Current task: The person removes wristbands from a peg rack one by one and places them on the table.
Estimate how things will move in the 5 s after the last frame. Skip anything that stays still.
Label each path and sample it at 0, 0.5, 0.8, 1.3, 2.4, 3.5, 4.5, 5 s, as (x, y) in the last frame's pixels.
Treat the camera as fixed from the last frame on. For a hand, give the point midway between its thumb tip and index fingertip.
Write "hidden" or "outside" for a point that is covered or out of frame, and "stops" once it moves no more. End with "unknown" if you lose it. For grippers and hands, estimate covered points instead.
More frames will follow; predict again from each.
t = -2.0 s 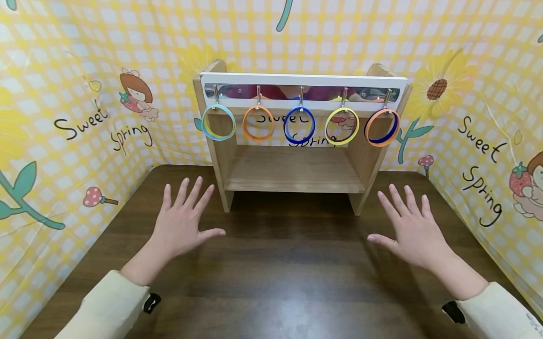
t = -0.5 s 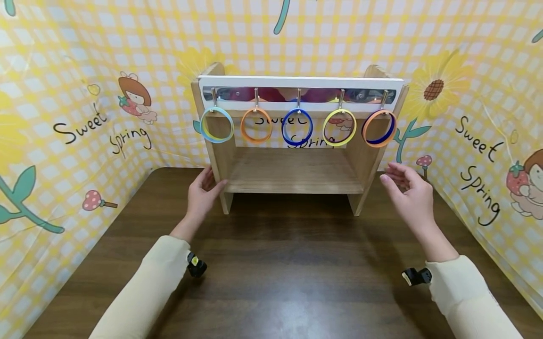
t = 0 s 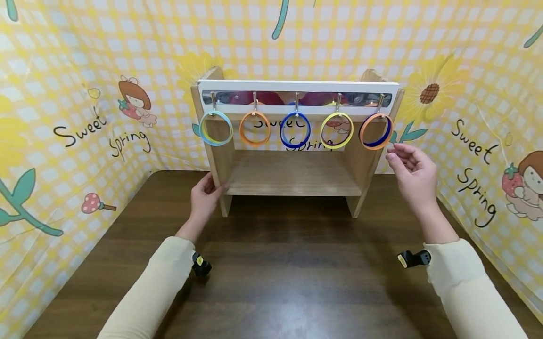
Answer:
orange wristband: (375, 132) (375, 132) (375, 132) (375, 131) (376, 132) (381, 125) (326, 172) (297, 202)
right hand: (378, 151) (382, 141) (378, 142) (375, 142) (377, 142) (385, 129) (331, 163) (299, 192)

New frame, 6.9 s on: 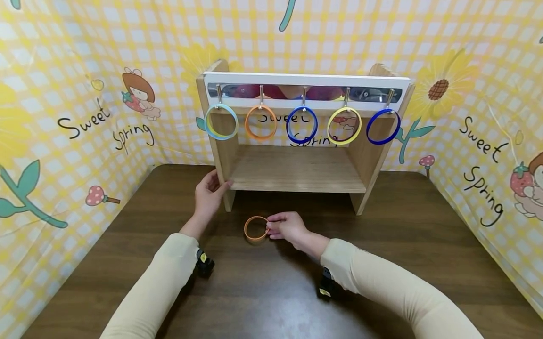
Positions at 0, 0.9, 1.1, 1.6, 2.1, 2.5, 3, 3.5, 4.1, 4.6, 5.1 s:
right hand: (258, 221) (255, 227) (255, 227) (256, 227) (258, 226) (263, 223) (273, 212) (297, 190) (331, 171) (356, 156) (373, 143)

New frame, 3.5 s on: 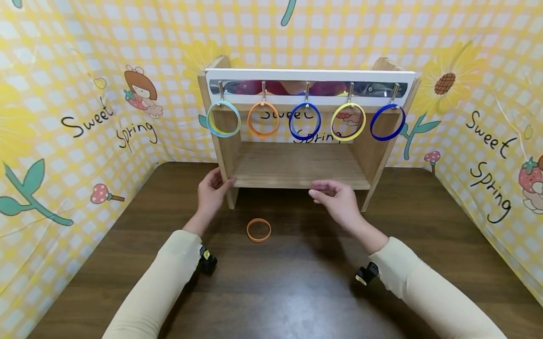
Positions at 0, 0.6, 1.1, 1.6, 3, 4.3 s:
dark blue wristband: (388, 122) (388, 122) (388, 122) (388, 122) (391, 121) (366, 150)
right hand: (301, 188) (335, 168) (360, 152) (377, 140) (389, 129) (367, 156)

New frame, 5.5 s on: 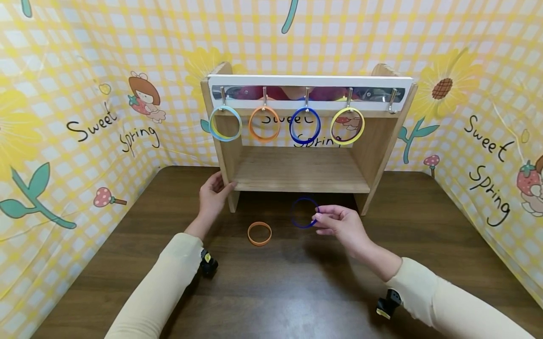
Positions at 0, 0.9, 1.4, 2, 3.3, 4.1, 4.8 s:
dark blue wristband: (305, 213) (294, 225) (290, 230) stops
right hand: (306, 213) (295, 222) (291, 226) (289, 227) (287, 229) (296, 218) (325, 177)

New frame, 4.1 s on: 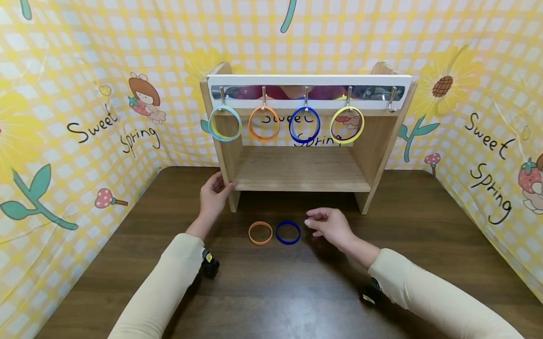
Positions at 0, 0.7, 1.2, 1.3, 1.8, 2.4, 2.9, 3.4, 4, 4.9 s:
yellow wristband: (347, 124) (347, 124) (347, 124) (347, 124) (347, 125) (347, 125) (348, 125) (350, 123) (351, 121) (335, 151)
right hand: (296, 218) (325, 176) (341, 150) (343, 146) (345, 137) (344, 135) (346, 135) (349, 131) (350, 129) (338, 153)

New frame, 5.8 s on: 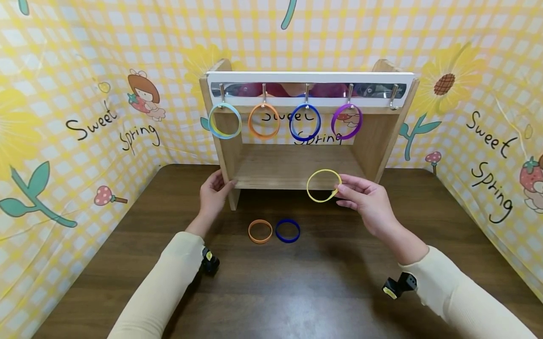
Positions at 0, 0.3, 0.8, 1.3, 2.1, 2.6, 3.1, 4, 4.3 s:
yellow wristband: (324, 186) (320, 197) (319, 211) (320, 221) (317, 229) (317, 233) stops
right hand: (328, 182) (322, 191) (321, 205) (321, 216) (319, 225) (317, 227) (316, 228) (318, 226) (323, 217)

